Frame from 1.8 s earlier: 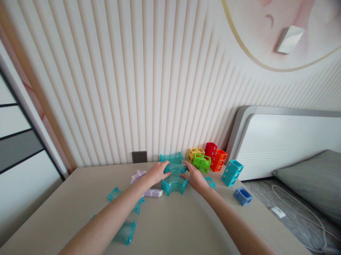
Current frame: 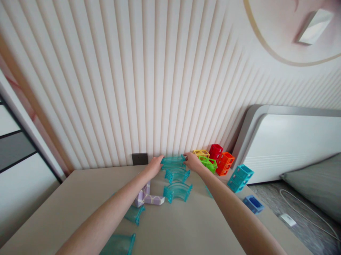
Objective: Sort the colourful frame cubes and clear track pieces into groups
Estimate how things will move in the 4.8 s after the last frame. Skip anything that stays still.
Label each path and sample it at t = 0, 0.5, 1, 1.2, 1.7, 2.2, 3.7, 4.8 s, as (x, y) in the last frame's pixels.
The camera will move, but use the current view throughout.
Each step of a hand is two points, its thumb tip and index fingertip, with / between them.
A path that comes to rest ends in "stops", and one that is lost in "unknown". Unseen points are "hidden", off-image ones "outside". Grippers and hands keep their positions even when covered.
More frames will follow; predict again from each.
left hand: (162, 165)/(166, 160) (161, 168)/(166, 160) (161, 168)/(166, 158) (162, 166)/(166, 157) (162, 164)/(166, 157) (163, 166)/(166, 156) (168, 172)/(169, 170) unknown
right hand: (186, 163)/(183, 157) (185, 164)/(183, 158) (184, 162)/(181, 161) (183, 165)/(181, 159) (184, 164)/(182, 162) (182, 161)/(181, 158) (180, 170)/(178, 167) (181, 167)/(182, 162)

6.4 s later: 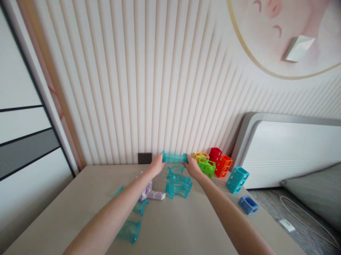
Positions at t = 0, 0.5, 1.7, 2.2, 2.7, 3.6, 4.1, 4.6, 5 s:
clear teal straight track piece: (175, 157) (174, 156) (168, 236) (169, 231) (170, 233) (172, 229) (171, 237) stops
clear teal straight track piece: (175, 158) (174, 157) (169, 236) (170, 237) (171, 238) (172, 235) stops
clear teal straight track piece: (175, 160) (174, 159) (169, 242) (170, 245) (170, 245) (170, 245) (171, 241) (172, 240) (171, 238)
left hand: (165, 164)/(166, 159) (164, 164)/(164, 159) (150, 249)/(149, 220) (151, 230)/(151, 210) (153, 235)/(152, 214) (152, 240)/(153, 216) (148, 251)/(153, 220) (148, 252)/(154, 223) (150, 246)/(156, 222)
right hand: (183, 163)/(183, 158) (183, 162)/(183, 158) (188, 240)/(185, 213) (187, 233)/(185, 212) (191, 235)/(188, 213) (193, 237)/(190, 210) (193, 253)/(189, 213) (190, 247)/(186, 219) (188, 247)/(186, 217)

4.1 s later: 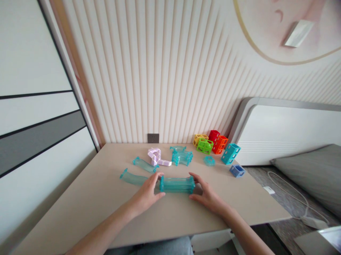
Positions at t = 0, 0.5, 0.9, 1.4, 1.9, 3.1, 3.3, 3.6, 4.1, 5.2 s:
clear teal straight track piece: (177, 183) (177, 184) (177, 184) (179, 197) (175, 198) hidden hidden hidden hidden (183, 192)
clear teal curved track piece: (178, 149) (178, 149) (178, 149) (178, 149) (178, 149) (178, 146) (178, 146) (177, 142) (177, 140) (181, 147)
left hand: (161, 193)/(163, 176) (160, 195)/(164, 177) (162, 190)/(166, 177) (161, 205)/(165, 189) (156, 208)/(162, 190) (172, 149)/(175, 147) (173, 150)/(174, 145) (172, 148)/(173, 142) (174, 146)/(172, 140) (177, 149)/(176, 146)
right hand: (192, 195)/(190, 174) (190, 192)/(188, 177) (188, 191)/(187, 176) (192, 205)/(189, 185) (193, 209)/(189, 186) (182, 145)/(182, 145) (182, 145)/(183, 145) (180, 143)/(181, 142) (180, 142)/(182, 141) (184, 148)/(183, 146)

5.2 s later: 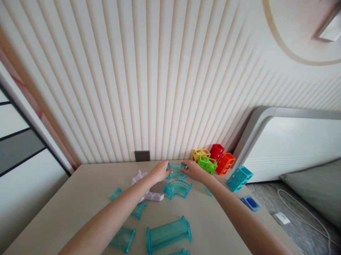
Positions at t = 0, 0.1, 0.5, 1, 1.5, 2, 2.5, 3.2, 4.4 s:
clear teal curved track piece: (176, 175) (176, 175) (176, 175) (178, 173) (178, 174) (178, 173) (176, 171) (176, 169) (175, 161)
clear teal curved track piece: (177, 167) (177, 167) (177, 165) (178, 170) (178, 171) (178, 171) (176, 168) (176, 167) (175, 158)
left hand: (172, 169)/(171, 164) (172, 169)/(171, 165) (172, 170)/(171, 163) (173, 178)/(173, 170) (171, 179)/(171, 168) (170, 180)/(169, 167) (169, 177)/(167, 163) (169, 174)/(166, 160) (169, 165)/(166, 155)
right hand: (180, 169)/(180, 165) (181, 170)/(180, 165) (182, 169)/(182, 162) (184, 177)/(184, 169) (185, 181)/(185, 166) (184, 179)/(187, 162) (183, 176)/(186, 160) (181, 175)/(185, 173) (180, 166)/(183, 166)

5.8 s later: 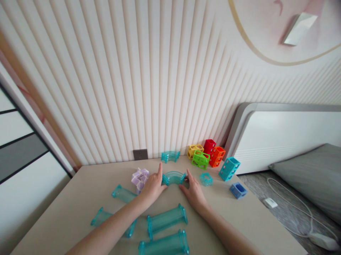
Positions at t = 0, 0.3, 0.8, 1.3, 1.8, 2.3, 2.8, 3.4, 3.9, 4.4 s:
clear teal straight track piece: (164, 246) (164, 246) (164, 246) (164, 246) (164, 246) (164, 246) (162, 251) outside outside outside
clear teal curved track piece: (174, 178) (172, 170) (172, 165) stops
left hand: (163, 186)/(161, 163) (163, 177)/(160, 158) (164, 171)/(160, 154) (159, 191)/(160, 171) (142, 230)/(157, 214) outside/(140, 235) outside/(145, 231) (138, 254)/(144, 234) outside/(142, 234) outside/(141, 234)
right hand: (182, 185)/(186, 169) (179, 177)/(183, 163) (178, 171)/(183, 159) (198, 160)/(197, 153) (200, 162)/(197, 157) (191, 226)/(186, 211) (181, 249)/(178, 222) (179, 243)/(176, 222) (176, 245)/(174, 222) (187, 231)/(182, 213)

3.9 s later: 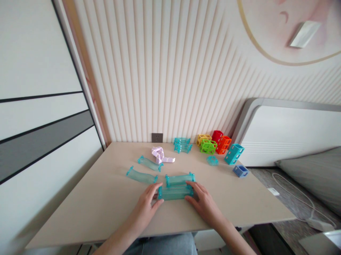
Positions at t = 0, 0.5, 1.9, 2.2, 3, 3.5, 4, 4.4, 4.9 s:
clear teal straight track piece: (180, 180) (180, 180) (176, 186) (176, 186) stops
right hand: (187, 196)/(185, 183) (196, 187)/(193, 176) (189, 187)/(185, 180) (187, 188)/(184, 181) (191, 191)/(188, 172) (194, 179)/(191, 172) (193, 180)/(189, 172) (191, 184)/(187, 175) (191, 189)/(188, 177)

